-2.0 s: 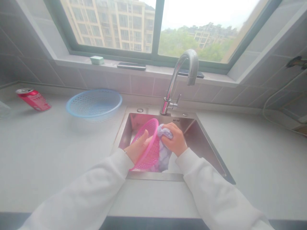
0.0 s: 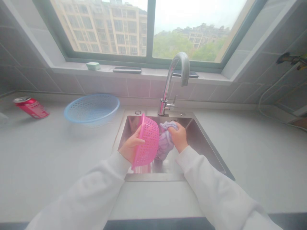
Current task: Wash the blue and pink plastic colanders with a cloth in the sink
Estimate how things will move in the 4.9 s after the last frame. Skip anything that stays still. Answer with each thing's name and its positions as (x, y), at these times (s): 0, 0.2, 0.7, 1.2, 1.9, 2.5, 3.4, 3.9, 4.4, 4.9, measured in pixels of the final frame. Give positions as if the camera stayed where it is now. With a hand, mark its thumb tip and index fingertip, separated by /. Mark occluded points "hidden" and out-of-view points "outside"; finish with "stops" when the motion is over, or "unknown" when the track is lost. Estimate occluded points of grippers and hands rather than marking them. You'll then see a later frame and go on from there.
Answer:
pink plastic colander: (146, 142) (146, 143) (148, 148) (146, 151) (145, 149) (151, 147) (146, 141) (146, 147) (145, 148) (147, 141)
lavender checked cloth: (166, 140) (162, 139) (165, 146) (161, 149) (160, 148) (171, 145) (164, 139) (164, 146) (157, 151) (149, 156)
left hand: (148, 143)/(152, 122) (148, 141)/(151, 122) (147, 134)/(164, 135) (144, 130)/(162, 133) (144, 131)/(161, 132) (154, 152)/(162, 134) (148, 140)/(152, 126) (150, 135)/(162, 135) (140, 132)/(162, 134) (137, 132)/(160, 134)
right hand: (169, 128)/(167, 126) (164, 137)/(160, 132) (164, 134)/(160, 128) (160, 136)/(156, 132) (159, 140)/(156, 136) (172, 127)/(170, 127) (168, 131)/(165, 128) (162, 135)/(158, 129) (156, 143)/(152, 140) (148, 157)/(144, 154)

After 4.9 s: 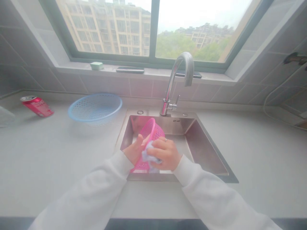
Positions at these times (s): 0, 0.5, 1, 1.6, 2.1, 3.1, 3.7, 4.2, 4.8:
pink plastic colander: (149, 141) (150, 139) (150, 139) (150, 139) (152, 145) (148, 140) (148, 148) (148, 144) (147, 144)
lavender checked cloth: (151, 156) (142, 163) (144, 159) (152, 155) (171, 140) (153, 155) (159, 153) (156, 155) (163, 152)
left hand: (139, 131)/(162, 134) (141, 129)/(162, 132) (142, 128)/(162, 131) (143, 130)/(161, 133) (152, 145)/(160, 130) (152, 135)/(162, 141) (149, 134)/(165, 140) (147, 132)/(162, 136) unknown
right hand: (150, 156)/(146, 154) (146, 162)/(144, 161) (148, 158)/(145, 156) (151, 154)/(148, 151) (176, 127)/(173, 125) (153, 151)/(150, 147) (158, 142)/(155, 137) (154, 146)/(152, 141) (163, 138)/(159, 133)

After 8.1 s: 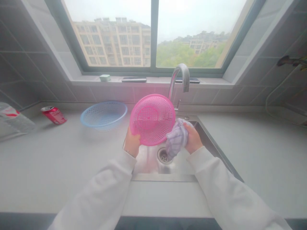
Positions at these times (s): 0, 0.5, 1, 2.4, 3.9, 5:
pink plastic colander: hidden hidden (178, 131) (172, 127) (180, 130) (179, 132)
lavender checked cloth: (176, 139) (162, 139) (164, 140) (165, 142) (163, 155) (170, 146)
right hand: (184, 122)/(180, 123) (158, 143)/(160, 130) (163, 136)/(163, 126) (166, 138)/(162, 132) (162, 139)/(161, 131) (171, 130)/(169, 128)

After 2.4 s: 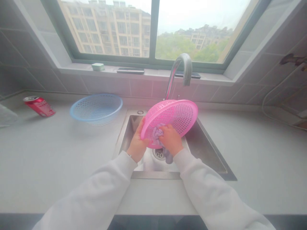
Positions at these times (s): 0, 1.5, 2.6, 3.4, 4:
pink plastic colander: (170, 123) (178, 127) (177, 130) (173, 125) (171, 127)
lavender checked cloth: (161, 139) (159, 153) (166, 143) (161, 150) (159, 151)
left hand: (153, 142)/(145, 118) (160, 146)/(153, 122) (165, 151)/(156, 124) (157, 140)/(149, 119) (156, 138)/(150, 120)
right hand: (163, 135)/(159, 129) (159, 136)/(158, 128) (168, 127)/(166, 125) (161, 140)/(156, 135) (160, 141)/(156, 138)

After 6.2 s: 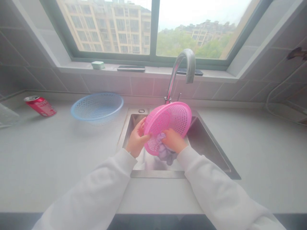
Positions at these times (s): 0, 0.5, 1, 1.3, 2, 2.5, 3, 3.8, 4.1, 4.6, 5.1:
pink plastic colander: (167, 127) (174, 124) (178, 126) (170, 127) (171, 129) (175, 134) (171, 129) (172, 126) stops
lavender checked cloth: (165, 149) (158, 151) (160, 145) (166, 151) (163, 151) (166, 146) (169, 140) (156, 152) (163, 147) (167, 140) (165, 143)
left hand: (154, 133)/(147, 118) (155, 133)/(149, 118) (158, 136)/(153, 121) (154, 132)/(148, 121) (155, 131)/(148, 122) (165, 146)/(153, 123) (160, 137)/(155, 122) (155, 134)/(149, 118) (158, 136)/(151, 118) (156, 136)/(150, 117) (157, 138)/(150, 118)
right hand: (164, 139)/(161, 137) (158, 137)/(156, 134) (158, 136)/(154, 131) (163, 142)/(160, 141) (162, 144)/(157, 142) unknown

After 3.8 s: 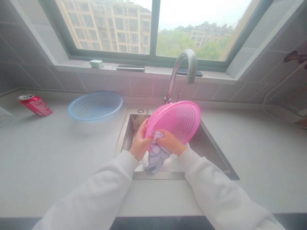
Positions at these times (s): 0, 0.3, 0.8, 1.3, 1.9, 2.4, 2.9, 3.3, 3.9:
lavender checked cloth: (157, 153) (164, 148) (167, 141) (165, 143) (166, 151) (166, 153) (164, 153) (157, 149) (165, 150)
left hand: (156, 134)/(149, 118) (159, 136)/(151, 118) (157, 137)/(150, 117) (157, 139)/(150, 119) (163, 150)/(157, 123) (155, 135)/(148, 119) (153, 132)/(145, 118) (156, 134)/(149, 120) (158, 136)/(149, 120)
right hand: (158, 140)/(155, 137) (161, 140)/(158, 138) (166, 138)/(162, 136) (167, 138)/(164, 135) (169, 127)/(162, 125) (164, 142)/(160, 141) (164, 138)/(161, 138) (154, 140)/(149, 134) (159, 140)/(155, 136)

